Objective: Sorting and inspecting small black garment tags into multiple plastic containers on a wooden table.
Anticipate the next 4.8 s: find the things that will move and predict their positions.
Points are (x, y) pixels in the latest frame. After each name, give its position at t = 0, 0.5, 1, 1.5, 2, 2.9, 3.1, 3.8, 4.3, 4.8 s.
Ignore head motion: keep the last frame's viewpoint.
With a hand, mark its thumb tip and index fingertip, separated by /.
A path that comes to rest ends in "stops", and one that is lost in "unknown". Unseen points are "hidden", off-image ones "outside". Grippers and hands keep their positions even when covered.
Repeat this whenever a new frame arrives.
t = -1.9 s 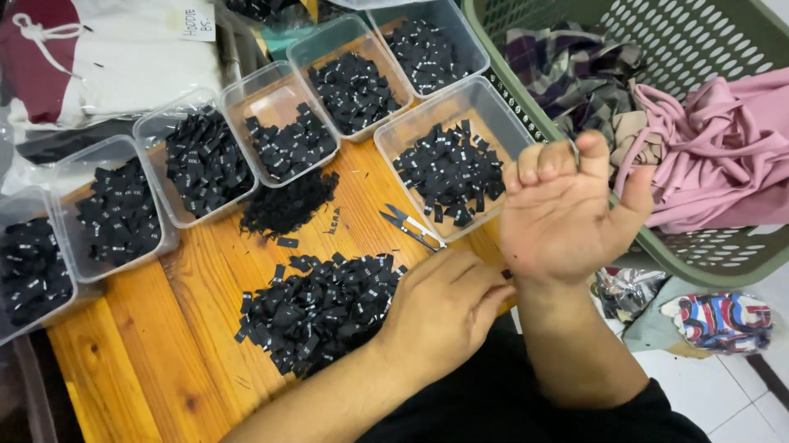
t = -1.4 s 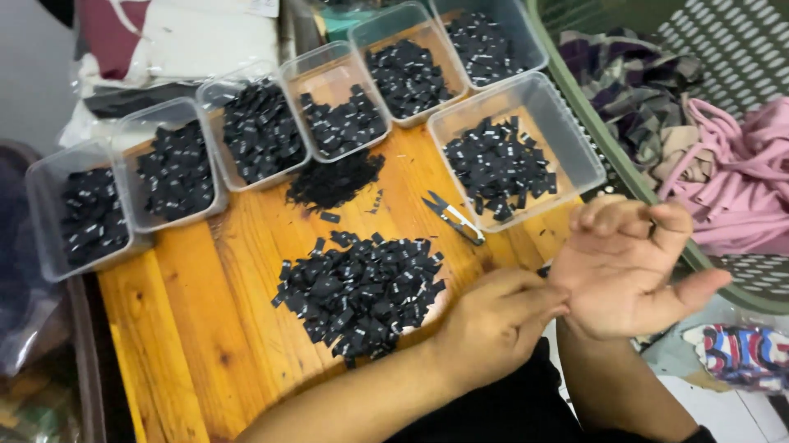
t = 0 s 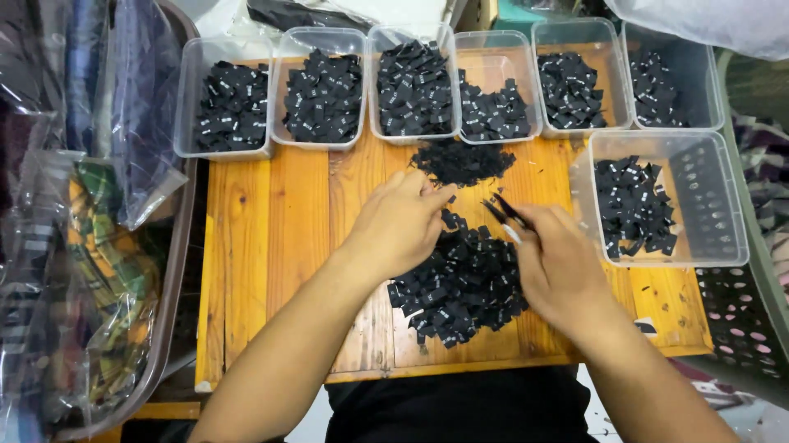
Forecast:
thread snips: (512, 221) (514, 239) (507, 228) (499, 216) (515, 315) hidden hidden (583, 224) (572, 231) (513, 248)
large clear plastic tub of tags: (660, 199) (660, 199) (660, 199) (660, 199) (660, 199) (660, 199) (660, 199) (659, 195) (633, 187) (626, 184)
pile of black garment tags: (459, 283) (459, 283) (428, 287) (432, 287) (430, 286) (428, 264) stops
left hand: (436, 214)/(449, 199) (410, 216)/(418, 191) (383, 219)/(391, 200) (430, 282)/(426, 199) (447, 387)/(424, 280) (431, 217)/(431, 202) (425, 222)/(433, 202) (423, 219)/(435, 202) (422, 217)/(434, 201) (420, 201)/(433, 199)
right hand: (523, 233)/(511, 211) (523, 254)/(517, 226) (490, 259)/(480, 234) (506, 234)/(486, 211) (493, 370)/(512, 305) (470, 217)/(456, 196) (464, 229)/(448, 203) (560, 229)/(595, 187) (562, 235)/(591, 186) (521, 251)/(501, 225)

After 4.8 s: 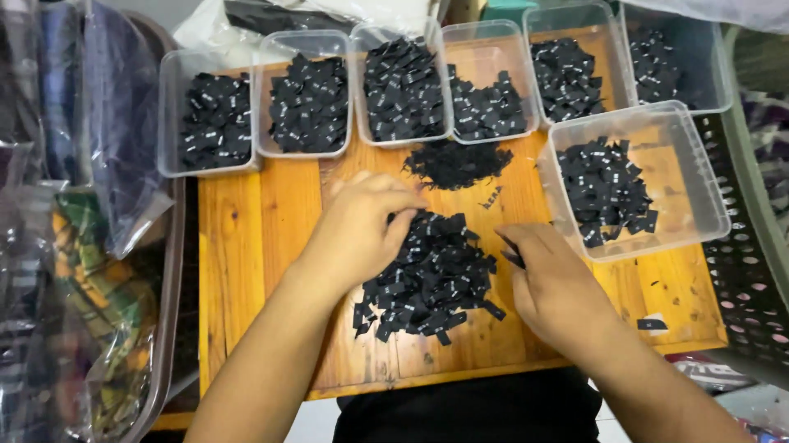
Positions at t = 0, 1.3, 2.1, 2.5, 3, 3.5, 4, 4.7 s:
thread snips: (513, 253) (482, 211) (482, 237) (483, 238) (480, 239) (483, 227) (484, 224) (480, 209)
small black garment tag: hidden (434, 216) (447, 227) (451, 229) (449, 231) (457, 214) (457, 213) (459, 196)
left hand: (412, 212)/(426, 209) (428, 223)/(434, 205) (438, 224)/(439, 212) (444, 226)/(443, 217) (442, 227)/(444, 221) (447, 215)/(450, 207) (448, 214)/(451, 207) (451, 196)/(454, 190)
right hand: (522, 257)/(499, 230) (491, 197)/(457, 192) (475, 238)/(474, 221) (474, 241)/(473, 227) (470, 240)/(471, 227) (473, 228)/(474, 214) (473, 226)/(476, 215) (471, 211)/(474, 201)

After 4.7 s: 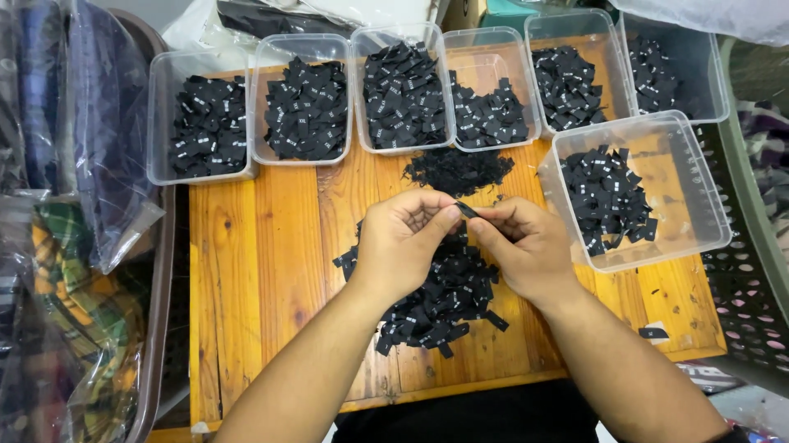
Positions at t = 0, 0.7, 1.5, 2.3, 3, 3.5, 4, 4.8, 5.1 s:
thread snips: (483, 221) (489, 216) (489, 219) (490, 208) (509, 224) (497, 230) (506, 227) (512, 234) (499, 232)
small black garment tag: (464, 209) (459, 200) (461, 204) (450, 198) (437, 202) (460, 227) (459, 229) (461, 234) (455, 232)
left hand: (456, 209)/(458, 203) (451, 202)/(453, 198) (453, 204)/(457, 199) (441, 197)/(454, 190) (443, 210)/(443, 187) (455, 220)/(449, 208) (450, 226)/(445, 219) (460, 242)/(462, 225) (455, 235)/(456, 219)
right hand: (475, 223)/(477, 213) (470, 209)/(471, 204) (473, 215)/(475, 204) (495, 193)/(486, 178) (479, 217)/(479, 209) (464, 233)/(467, 214) (467, 233)/(470, 221) (472, 234)/(474, 228) (500, 227)/(481, 210)

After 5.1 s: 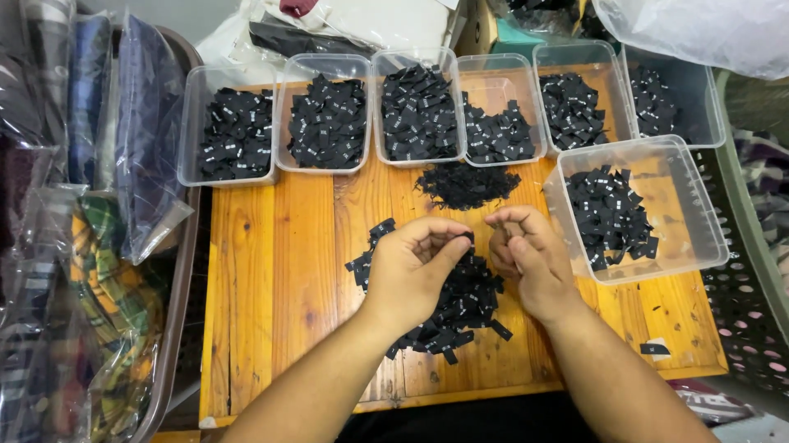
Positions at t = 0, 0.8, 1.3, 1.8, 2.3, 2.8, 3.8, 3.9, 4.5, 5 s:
thread snips: (508, 240) (492, 248) (495, 251) (492, 249) (493, 246) (492, 249) (544, 255) (586, 266) (663, 215) (521, 246)
small black garment tag: (467, 237) (469, 235) (473, 240) (470, 238) (471, 235) (470, 237) (488, 245) (525, 241) hidden hidden
left hand: (467, 240)/(468, 225) (459, 237)/(462, 230) (463, 239)/(465, 233) (461, 237)/(465, 236) (459, 234)/(465, 229) (463, 238)/(466, 238) (467, 251)/(474, 218) (464, 246)/(473, 223) (430, 247)/(440, 238) (449, 252)/(451, 248)
right hand: (509, 235)/(491, 219) (483, 249)/(484, 233) (482, 251)/(484, 233) (480, 252)/(482, 237) (481, 247)/(483, 234) (480, 248)/(482, 234) (506, 245)/(510, 240) (542, 247)/(546, 243) (639, 208)/(649, 187) (494, 243)/(487, 225)

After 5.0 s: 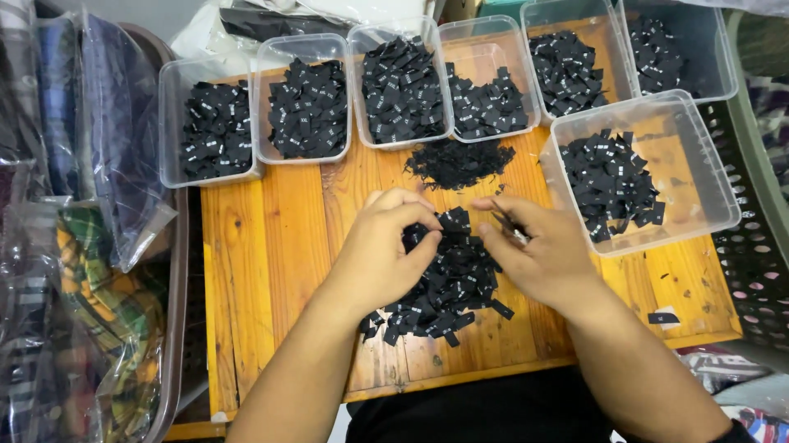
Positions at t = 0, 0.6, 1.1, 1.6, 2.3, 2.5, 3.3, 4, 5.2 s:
thread snips: (512, 226) (502, 228) (484, 225) (479, 234) (483, 239) (483, 239) (482, 235) (485, 211) (482, 213)
small black garment tag: (434, 230) (456, 230) (455, 216) (456, 227) (461, 232) (459, 232) (458, 229) (452, 235) (452, 220)
left hand: (437, 238)/(438, 233) (457, 238)/(454, 225) (445, 225)/(446, 211) (445, 227)/(448, 214) (451, 228)/(455, 222) (451, 227)/(454, 222) (448, 229)/(451, 222) (434, 221)/(456, 217) (442, 226)/(445, 210)
right hand: (484, 225)/(475, 207) (464, 234)/(464, 229) (485, 229)/(472, 222) (475, 238)/(468, 220) (474, 238)/(468, 228) (472, 239)/(466, 229) (472, 236)/(467, 224) (491, 215)/(480, 205) (489, 217)/(475, 204)

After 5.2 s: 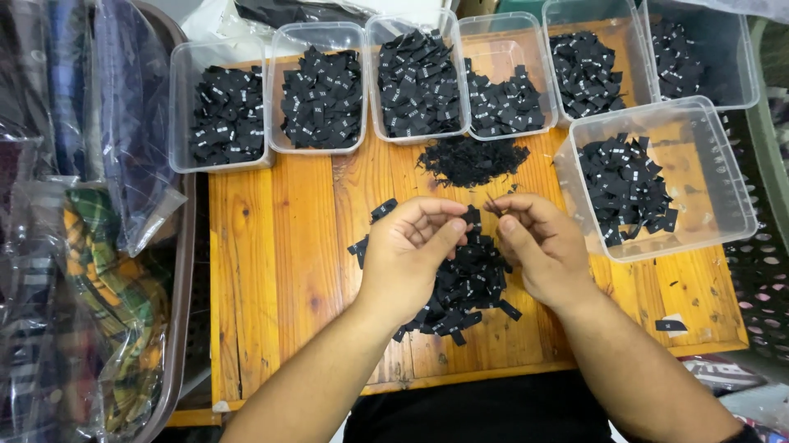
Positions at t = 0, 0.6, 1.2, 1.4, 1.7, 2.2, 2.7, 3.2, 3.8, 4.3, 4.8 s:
thread snips: (498, 213) (517, 237) (524, 237) (527, 236) (526, 238) (527, 228) (531, 224) (536, 224) (531, 223) (520, 258) (557, 248)
small black garment tag: (470, 219) (473, 221) (481, 225) (485, 227) (485, 233) (482, 224) (481, 230) (484, 231) (475, 197) hidden hidden
left hand: (460, 224)/(463, 208) (469, 224)/(461, 216) (471, 225)/(463, 213) (476, 229)/(466, 215) (479, 242)/(480, 229) (469, 231)/(476, 222) (455, 222)/(476, 221) (453, 225)/(473, 229) (464, 203)/(469, 203) (480, 126)/(487, 126) (470, 145)/(479, 127)
right hand: (505, 218)/(492, 203) (481, 242)/(482, 211) (488, 235)/(490, 219) (488, 231)/(491, 222) (487, 237)/(491, 230) (496, 226)/(495, 217) (499, 225)/(499, 224) (503, 226)/(502, 223) (520, 230)/(512, 200) (495, 268)/(490, 235) (540, 252)/(534, 211)

